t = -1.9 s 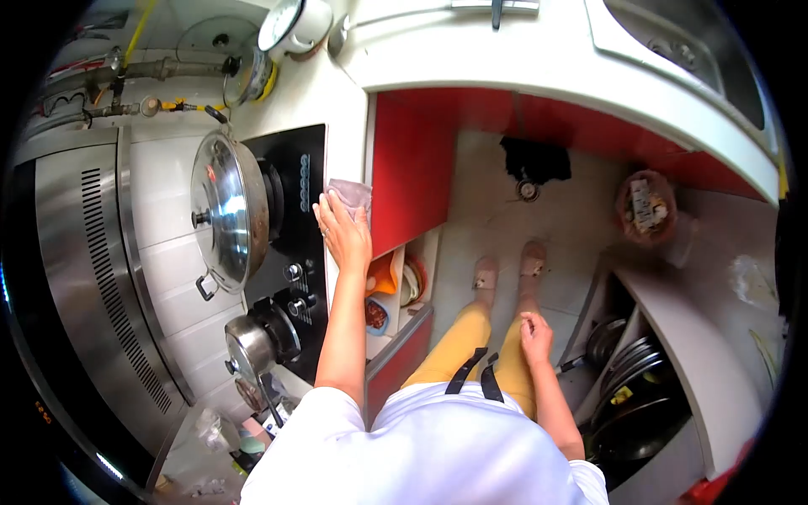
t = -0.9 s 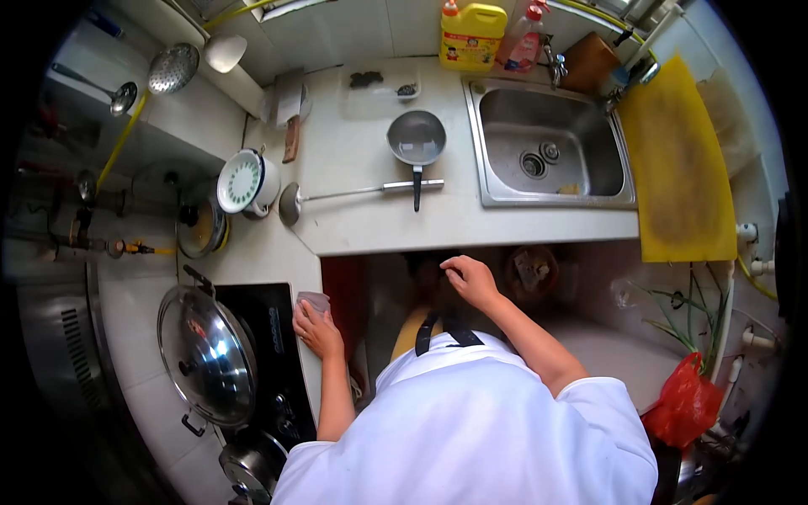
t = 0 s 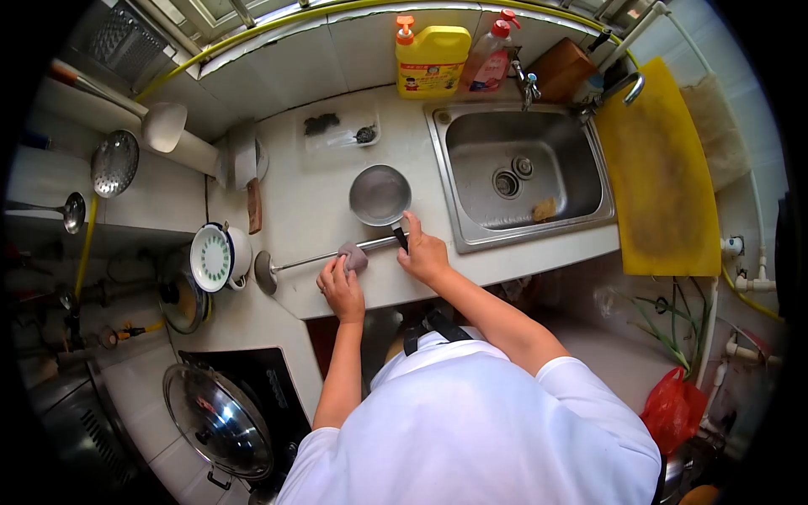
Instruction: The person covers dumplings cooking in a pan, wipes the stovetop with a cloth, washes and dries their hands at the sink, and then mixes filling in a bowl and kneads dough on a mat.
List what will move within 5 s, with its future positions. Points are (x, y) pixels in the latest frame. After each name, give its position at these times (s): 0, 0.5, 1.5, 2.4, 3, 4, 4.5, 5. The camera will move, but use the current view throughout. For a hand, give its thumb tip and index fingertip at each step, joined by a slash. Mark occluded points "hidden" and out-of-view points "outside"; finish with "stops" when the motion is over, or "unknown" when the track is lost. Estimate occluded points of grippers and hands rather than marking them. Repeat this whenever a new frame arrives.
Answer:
small grey saucepan with black handle: (380, 196) (439, 154) (339, 123) stops
left hand: (352, 273)/(344, 258) (355, 269)/(345, 257) (373, 247)/(357, 235) (508, 120)/(514, 120) (504, 122)/(512, 127) (515, 140)/(521, 135) (508, 134)/(509, 132) (489, 135)/(492, 137)
right hand: (402, 251)/(410, 214) (461, 204)/(465, 184) (434, 131)/(431, 120) (534, 96)/(533, 78) (504, 123)/(502, 126) (504, 127)/(502, 132) (501, 129)/(497, 132) (494, 135)/(490, 140)

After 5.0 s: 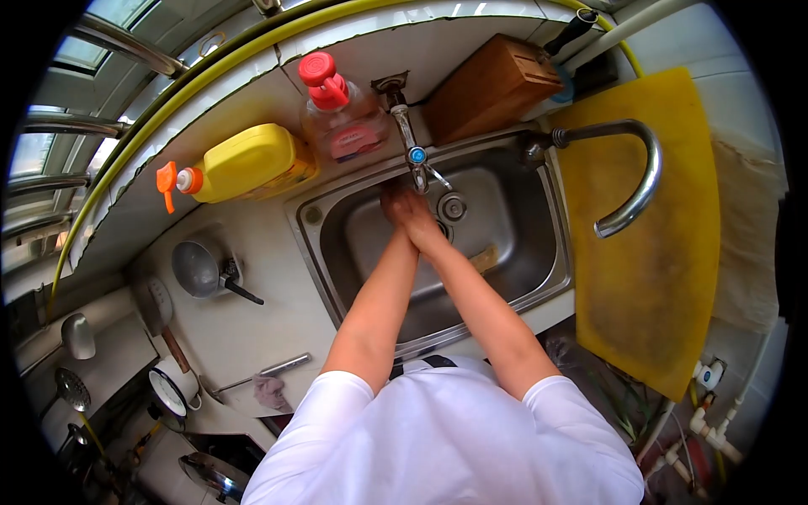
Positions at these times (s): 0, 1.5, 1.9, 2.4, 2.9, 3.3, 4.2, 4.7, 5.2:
left hand: (398, 183)/(403, 186) (364, 332)/(374, 309) (396, 365)/(406, 338) outside outside unknown
right hand: (397, 200)/(395, 202) (424, 327)/(425, 294) (475, 501)/(486, 493) outside outside unknown

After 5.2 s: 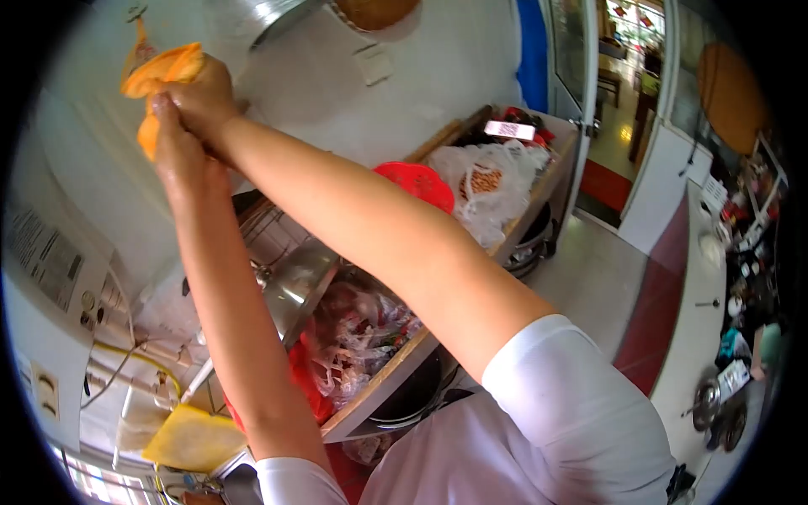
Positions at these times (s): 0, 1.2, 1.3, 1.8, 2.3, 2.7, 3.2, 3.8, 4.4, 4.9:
orange hand towel: (158, 86) (252, 136) (252, 136) (252, 136) hidden hidden hidden hidden hidden hidden
clear plastic bag of peanuts: (484, 184) (486, 177) (485, 178) (488, 175) (505, 167) (588, 151) (629, 129) hidden hidden hidden
left hand: (157, 97)/(184, 83) (472, 180)/(469, 179) (464, 165)/(463, 168) (484, 183)/(474, 158) (470, 180)/(467, 155) (567, 145)/(559, 126) (640, 169)/(641, 158) (644, 106)/(643, 97) (616, 87)/(613, 80) (599, 70)/(597, 66)
right hand: (158, 91)/(165, 71) (517, 160)/(517, 150) (513, 161)/(509, 154) (491, 218)/(482, 214) (587, 219)/(583, 205) (636, 250)/(632, 244) (704, 268)/(700, 272) (658, 187)/(655, 190) (614, 136)/(612, 137) (622, 123)/(622, 127)

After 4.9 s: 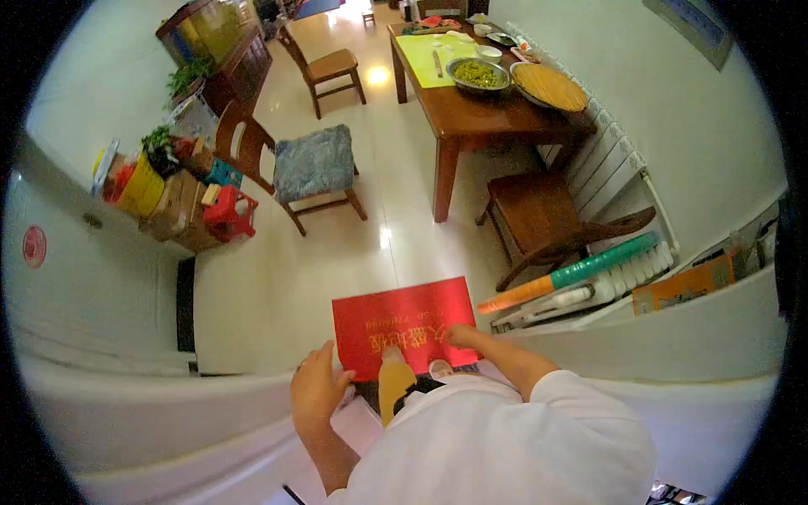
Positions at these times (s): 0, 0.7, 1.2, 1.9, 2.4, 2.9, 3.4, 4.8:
metal mixing spoon: hidden hidden hidden (466, 84) (476, 88) (494, 77) hidden (484, 58)
left hand: (349, 374)/(329, 342) (313, 210)/(311, 192) (383, 112)/(386, 102) (425, 69)/(432, 68) (443, 65)/(449, 64) (453, 71)/(449, 71) stops
right hand: (449, 342)/(447, 340) (429, 245)/(428, 243) (455, 88)/(454, 86) (460, 81)/(463, 86) (465, 87)/(467, 94) (499, 75)/(498, 80) (484, 60)/(485, 61) (490, 55)/(492, 58)

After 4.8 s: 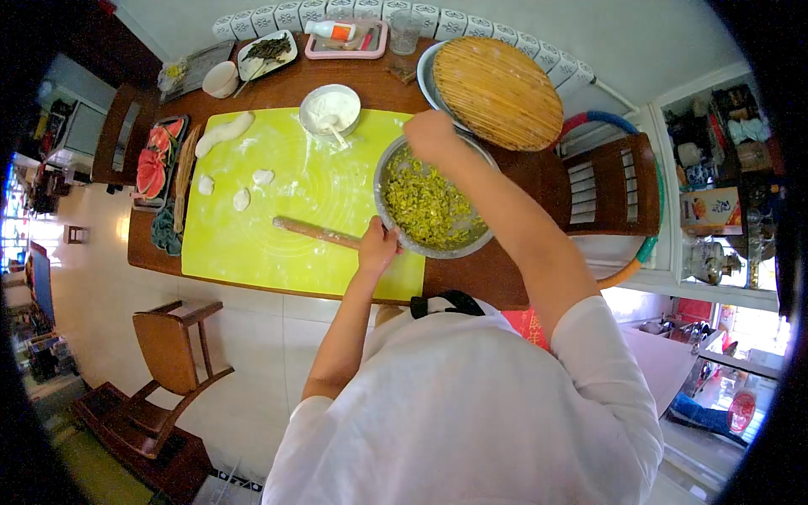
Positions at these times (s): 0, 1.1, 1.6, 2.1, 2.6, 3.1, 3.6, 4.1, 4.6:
metal mixing spoon: (412, 154) (480, 186) (466, 220) (465, 209) (444, 234) stops
wooden rolling pin: (326, 235) (326, 235) (326, 235) (326, 235) (326, 235) (326, 236) (340, 239) (375, 225) (377, 227)
long piece of dough: (223, 133) (223, 133) (223, 133) (223, 133) (223, 133) (223, 133) (230, 129) (197, 127) (252, 179)
left hand: (395, 228)/(388, 228) (397, 228)/(391, 229) (396, 227)/(392, 227) (396, 227)/(390, 226) (332, 249)/(322, 238) (215, 194)/(202, 185) (219, 144)/(218, 128) (193, 134)/(188, 125) (258, 199)/(252, 170)
right hand: (421, 142)/(422, 140) (499, 202)/(502, 199) (476, 217)/(474, 217) (473, 213)/(471, 206) (444, 237)/(447, 217) (342, 251)/(342, 232) (337, 247)/(337, 230) (362, 239)/(370, 228) (363, 241)/(376, 227)

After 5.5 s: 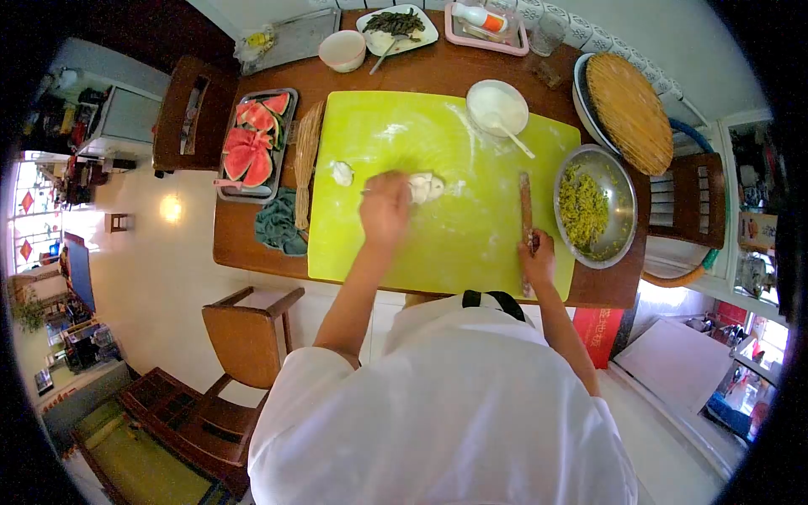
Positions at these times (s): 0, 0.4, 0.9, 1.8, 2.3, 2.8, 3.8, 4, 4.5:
wooden rolling pin: (526, 230) (527, 230) (527, 222) (538, 206) stops
long piece of dough: (414, 189) (411, 190) (426, 187) (444, 187) (456, 179) (460, 175) (471, 198) (471, 193) (467, 192)
white flour bowl with spoon: (497, 109) (497, 109) (497, 109) (498, 111) (532, 103) stops
left hand: (406, 192)/(404, 178) (362, 178)/(356, 164) (448, 207)/(448, 186) (454, 209)/(458, 195) (461, 186)/(462, 173) (463, 185)/(461, 160) (487, 194)/(488, 162) (481, 180)/(479, 155) (470, 177)/(468, 161)
right hand: (522, 246)/(534, 232) (522, 245)/(535, 231) (527, 241)/(537, 227) (515, 127)/(517, 135) (540, 119)/(543, 131) (531, 140)/(541, 122) (466, 198)/(467, 170) (466, 211)/(463, 180) (469, 215)/(475, 200)

